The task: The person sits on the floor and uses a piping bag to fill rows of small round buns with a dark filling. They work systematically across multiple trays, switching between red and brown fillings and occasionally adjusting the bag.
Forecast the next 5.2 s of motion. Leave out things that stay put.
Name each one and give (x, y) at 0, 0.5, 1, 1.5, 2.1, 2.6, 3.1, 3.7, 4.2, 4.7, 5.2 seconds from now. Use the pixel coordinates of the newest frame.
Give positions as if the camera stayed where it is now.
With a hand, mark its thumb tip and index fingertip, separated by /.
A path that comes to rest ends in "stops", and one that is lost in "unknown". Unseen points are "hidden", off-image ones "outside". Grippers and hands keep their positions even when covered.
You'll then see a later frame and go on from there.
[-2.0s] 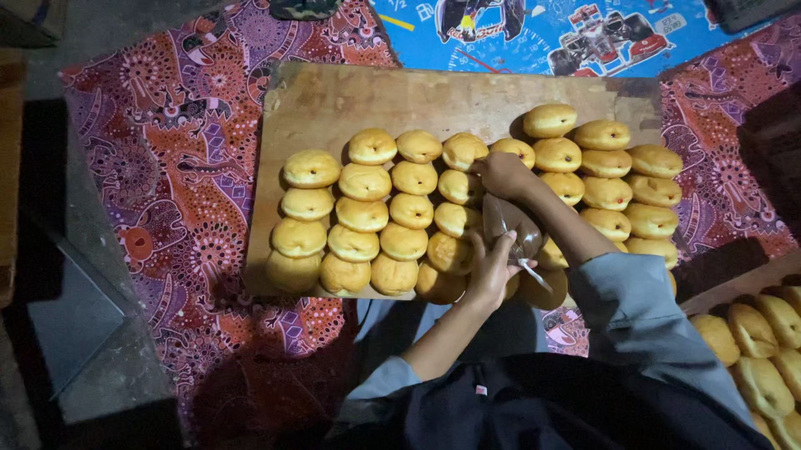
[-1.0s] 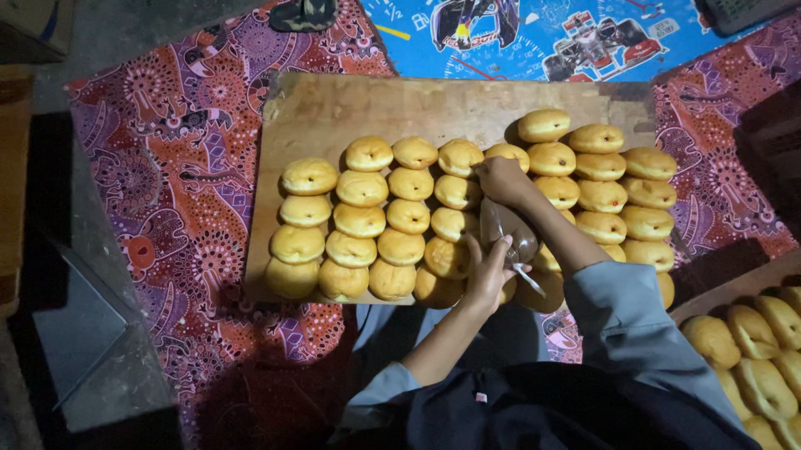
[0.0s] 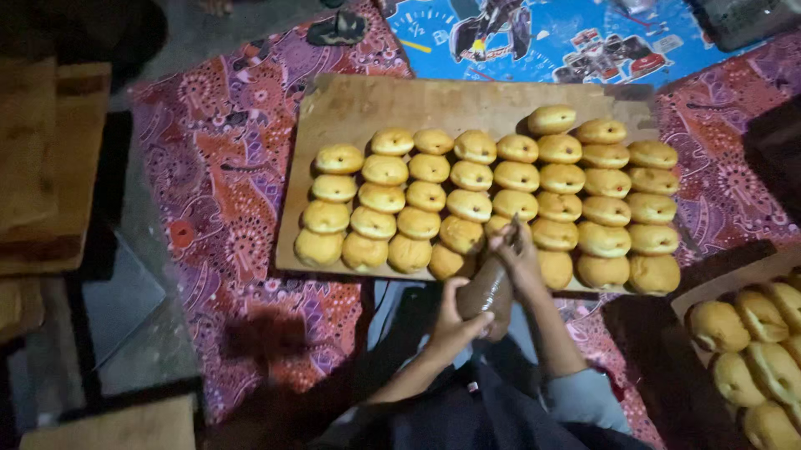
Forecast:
piping bag with brown filling: (488, 295) (411, 356) (388, 348) (374, 334) (375, 333) (379, 332) (397, 332) (406, 311) (414, 302) stops
left hand: (486, 312)/(466, 285) (417, 354)/(410, 340) (389, 341)/(382, 330) (371, 323)/(371, 316) (370, 321)/(371, 317) (376, 322)/(376, 317) (397, 329)/(394, 312) (402, 305)/(401, 289) (398, 291)/(404, 280) (396, 286)/(406, 283) (404, 291)/(406, 281)
right hand: (494, 244)/(501, 230) (399, 300)/(402, 291) (376, 285)/(377, 281) (377, 264)/(379, 257) (382, 262)/(381, 258) (386, 263)/(382, 261) (389, 271)/(397, 269) (392, 246)/(405, 243) (388, 237)/(402, 244) stops

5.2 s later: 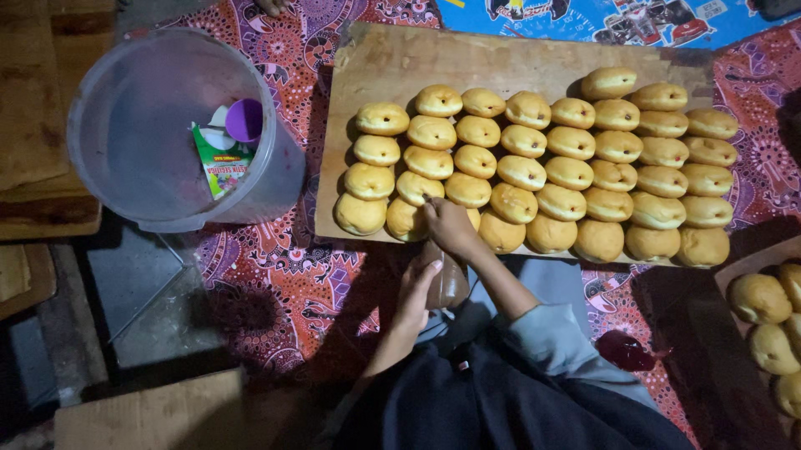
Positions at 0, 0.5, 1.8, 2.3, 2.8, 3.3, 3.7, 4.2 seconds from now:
piping bag with brown filling: (446, 276) (474, 255) (475, 241) (477, 247) (482, 211) (495, 190) stops
left hand: (436, 264)/(436, 253) (470, 248)/(462, 231) (463, 230)/(464, 220) (477, 246)/(465, 225) (481, 209)/(468, 194) (487, 180)/(476, 168) (483, 171)/(487, 163) (478, 168)/(481, 162)
right hand: (424, 205)/(429, 212) (440, 194)/(458, 183) (450, 178)/(456, 187) (453, 185)/(457, 185) (451, 154)/(460, 150) (445, 152)/(454, 147) (444, 147)/(442, 141) (451, 146)/(453, 145)

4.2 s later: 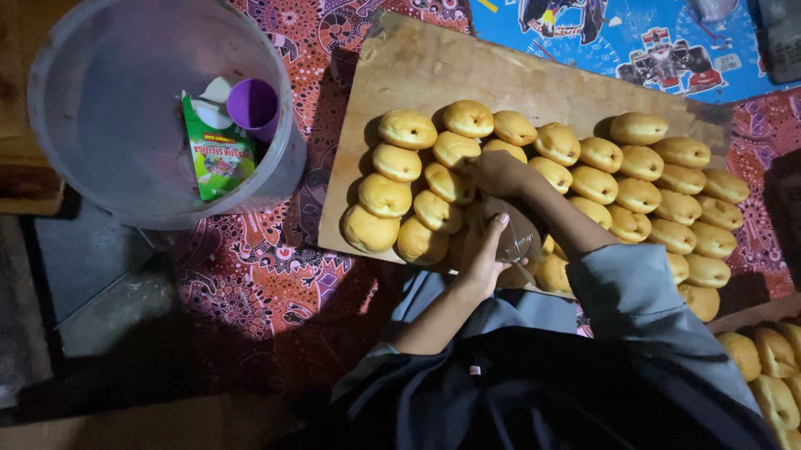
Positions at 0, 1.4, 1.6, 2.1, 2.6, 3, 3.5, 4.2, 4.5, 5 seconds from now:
piping bag with brown filling: (512, 231) (528, 211) (523, 204) (514, 198) (519, 217) (443, 321) (357, 347) (344, 335) (340, 331) (336, 327)
left hand: (504, 218)/(504, 209) (531, 202)/(533, 197) (521, 197)/(512, 185) (509, 187)/(499, 175) (519, 215)/(513, 207) (452, 329)/(434, 300) (368, 352)/(351, 329) (350, 340)/(331, 319) (345, 336)/(328, 315) (341, 333)/(325, 310)
right hand: (470, 178)/(471, 176) (486, 158)/(491, 152) (478, 152)/(490, 152) (475, 145)/(467, 144) (486, 157)/(486, 148) (422, 253)/(426, 231) (354, 275)/(357, 274) (364, 256)/(364, 244) (368, 253)/(360, 253) (374, 257)/(367, 253)

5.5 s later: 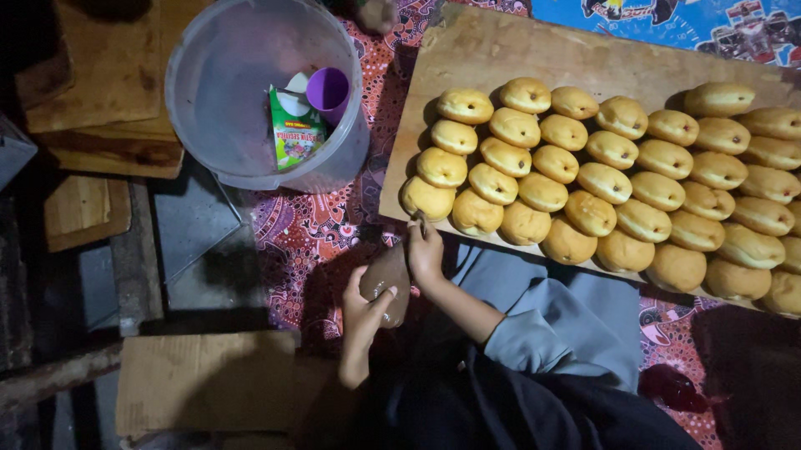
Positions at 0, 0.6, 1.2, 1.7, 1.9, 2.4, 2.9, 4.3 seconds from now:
piping bag with brown filling: (387, 284) (420, 308) (540, 337) (554, 334) (531, 325) (478, 294) (485, 283) (484, 261)
left hand: (393, 289)/(380, 269) (414, 306)/(413, 285) (552, 349)/(545, 315) (553, 326)/(546, 300) (526, 320)/(515, 287) (478, 302)/(467, 272) (476, 266)/(488, 265) (490, 275)/(467, 237)
right hand: (415, 220)/(417, 213) (443, 238)/(440, 237) (571, 289)/(565, 283) (560, 282)/(553, 268) (513, 278)/(509, 263) (467, 255)/(462, 244) (463, 213)/(463, 210) (459, 191)/(466, 192)

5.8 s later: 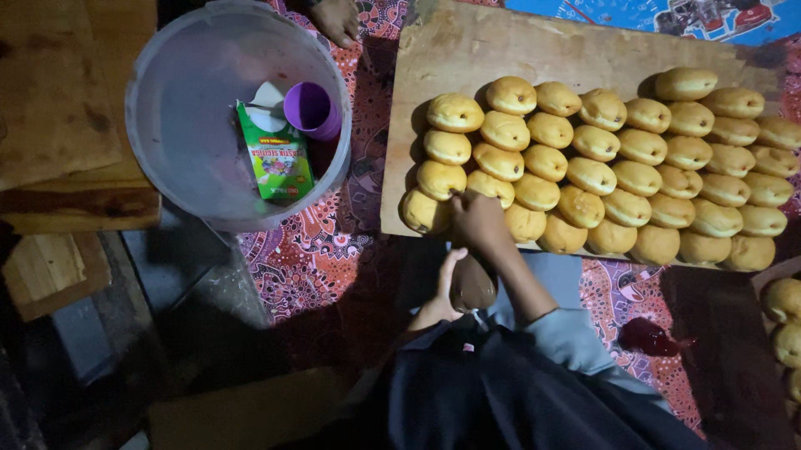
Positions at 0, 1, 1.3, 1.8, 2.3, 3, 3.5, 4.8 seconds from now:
piping bag with brown filling: (472, 280) (468, 286) (464, 283) (469, 282) (481, 253) (471, 237) (471, 241) (497, 212)
left hand: (458, 255)/(472, 252) (458, 268)/(466, 261) (449, 256)/(467, 257) (464, 267)/(472, 264) (468, 231)/(485, 234) (467, 240)/(462, 214) (470, 250)/(461, 221) (482, 188)/(489, 184)
right hand: (452, 198)/(460, 203) (446, 210)/(459, 211) (446, 201)/(454, 210) (450, 208)/(465, 196) (453, 179)/(464, 174) (439, 162)/(437, 163) (447, 167)/(455, 174) (460, 143)/(471, 142)

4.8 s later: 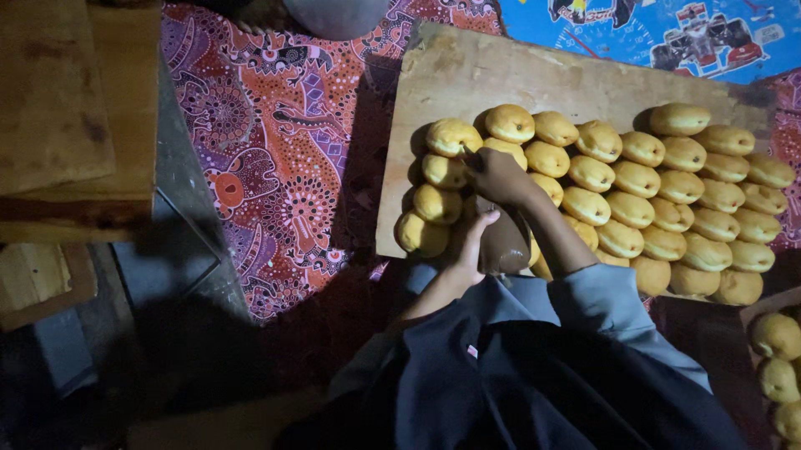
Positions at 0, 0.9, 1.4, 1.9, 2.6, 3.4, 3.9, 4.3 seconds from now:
piping bag with brown filling: (503, 239) (504, 217) (509, 227) (535, 303) (623, 449) (604, 411) (598, 417) (592, 413)
left hand: (490, 217)/(495, 211) (484, 187)/(496, 187) (494, 200)/(508, 201) (547, 303)/(536, 283) outside/(608, 419) (592, 411)/(598, 390) (538, 370)/(546, 365) (432, 281)/(431, 270)
right hand: (466, 170)/(476, 168) (469, 165)/(459, 157) (464, 157)/(474, 164) (537, 243)/(545, 213) (650, 414)/(648, 414) (602, 400)/(606, 396) (597, 416)/(611, 411) (620, 399)/(637, 396)

